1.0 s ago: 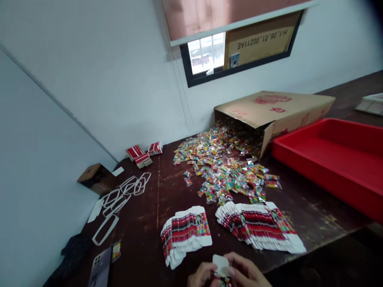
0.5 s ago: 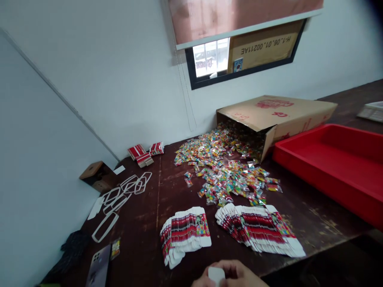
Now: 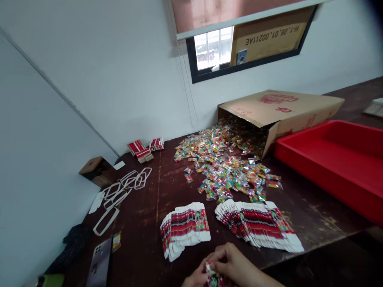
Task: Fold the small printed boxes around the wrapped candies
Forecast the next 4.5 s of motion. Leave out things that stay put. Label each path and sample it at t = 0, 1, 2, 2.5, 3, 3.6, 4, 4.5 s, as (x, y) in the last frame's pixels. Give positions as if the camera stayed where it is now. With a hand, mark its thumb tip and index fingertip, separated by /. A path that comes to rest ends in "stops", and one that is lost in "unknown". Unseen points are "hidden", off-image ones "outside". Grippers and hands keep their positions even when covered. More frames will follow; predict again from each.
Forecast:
small printed candy box: (214, 278) (206, 237) (219, 244) (220, 251) (232, 263) hidden hidden hidden
small printed candy box: (201, 221) (201, 221) (201, 221) (201, 221) (201, 221) (199, 218) (185, 235) (194, 228)
left hand: (208, 279)/(218, 258) (211, 243)/(210, 231) (218, 245)/(222, 244) (225, 256)/(229, 248) (237, 263)/(244, 257) (193, 232)/(195, 229) (193, 232)/(196, 230) (208, 246)/(210, 241)
right hand: (208, 266)/(207, 272) (215, 212)/(213, 214) (221, 246)/(214, 241) (225, 243)/(218, 238) (243, 259)/(233, 245) (204, 230)/(197, 215) (201, 239)/(194, 232) (210, 233)/(205, 224)

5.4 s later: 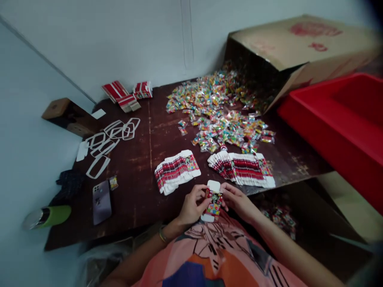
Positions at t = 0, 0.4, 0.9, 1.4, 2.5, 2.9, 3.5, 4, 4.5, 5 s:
small printed candy box: (212, 203) (214, 210) (211, 216) (212, 216) (201, 186) (207, 187) (205, 189) hidden hidden hidden
small printed candy box: (191, 163) (191, 163) (191, 163) (191, 163) (191, 163) (191, 163) (191, 163) (191, 163) (191, 163) (198, 194)
left hand: (210, 200)/(208, 189) (208, 206)/(209, 199) (208, 205)/(212, 195) (211, 212)/(207, 186) (202, 181)/(205, 180) (204, 187)/(209, 184) (207, 193)/(210, 186) (202, 170)/(202, 165) (180, 180)/(182, 178) (210, 199)/(208, 194)
right hand: (221, 189)/(222, 192) (220, 202)/(215, 200) (208, 202)/(205, 209) (212, 211)/(204, 207) (206, 175)/(202, 175) (207, 187)/(202, 184) (211, 187)/(204, 184) (288, 191)/(281, 189) (198, 178)/(193, 172) (205, 192)/(200, 188)

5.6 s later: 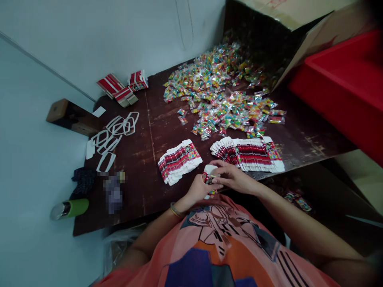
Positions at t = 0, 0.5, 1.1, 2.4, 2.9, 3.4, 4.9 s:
small printed candy box: (210, 182) (218, 193) (214, 201) (201, 178) (195, 181) (195, 179) (203, 182)
wrapped colorful candy: hidden hidden hidden (202, 138) (195, 151) (193, 158) hidden
left hand: (222, 188)/(216, 188) (219, 196)/(216, 182) (212, 191)/(218, 180) (201, 177)/(204, 170) (197, 181)/(198, 176) (198, 181)/(198, 173) (204, 179)/(209, 178)
right hand: (213, 182)/(213, 185) (226, 181)/(226, 182) (215, 189)/(214, 195) (212, 134)/(208, 133) (195, 149)/(197, 151) (191, 159)/(191, 155) (206, 181)/(199, 178)

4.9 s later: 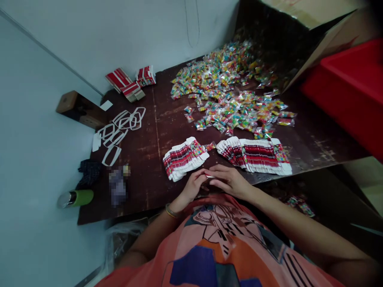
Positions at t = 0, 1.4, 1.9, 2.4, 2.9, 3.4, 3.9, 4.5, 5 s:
small printed candy box: (208, 179) (222, 190) (306, 190) hidden hidden hidden hidden hidden hidden
small printed candy box: (198, 149) (198, 149) (198, 149) (198, 149) (194, 147) (200, 185) (209, 186) (212, 197) (208, 197)
left hand: (209, 177)/(214, 175) (230, 188)/(233, 183) (210, 176)/(213, 174) (198, 175)/(205, 174) (193, 169)/(203, 168) (212, 185)/(210, 179) (213, 180)/(209, 174) (211, 189)/(207, 178) (206, 198)/(206, 177)
right hand: (212, 178)/(205, 174) (225, 182)/(221, 177) (287, 176)/(280, 168) (207, 160)/(204, 159) (198, 156)/(195, 154) (201, 179)/(199, 176) (214, 178)/(212, 169) (212, 192)/(210, 189) (204, 191)/(200, 191)

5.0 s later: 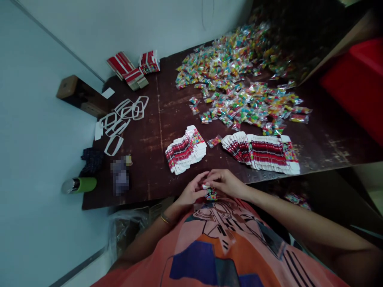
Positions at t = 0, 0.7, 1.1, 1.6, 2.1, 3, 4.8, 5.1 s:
small printed candy box: (211, 192) (193, 168) (214, 170) (215, 169) (210, 168) (218, 162) hidden hidden
wrapped reddish candy: (214, 141) (211, 144) (226, 155) (220, 160) hidden hidden hidden hidden
left hand: (208, 193)/(209, 172) (194, 173)/(192, 165) (219, 180)/(217, 169) (222, 181)/(221, 164) (217, 171)/(217, 174) (216, 164)/(221, 165) (227, 194)/(230, 199) (228, 195)/(230, 201)
right hand: (206, 185)/(203, 185) (213, 145)/(208, 139) (230, 147)/(227, 148) (227, 156)/(221, 158) (217, 164)/(214, 164) (222, 166)/(217, 160) unknown

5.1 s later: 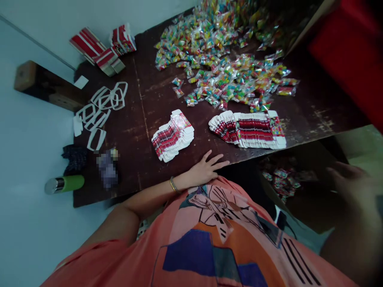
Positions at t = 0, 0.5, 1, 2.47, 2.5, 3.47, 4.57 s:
small printed candy box: (183, 122) (183, 122) (176, 125) (207, 179) (208, 179) hidden (193, 155)
left hand: (217, 177)/(218, 182) (113, 214)/(112, 217) (152, 182)/(158, 187) (205, 172)/(209, 165) (206, 172)/(209, 161) unknown

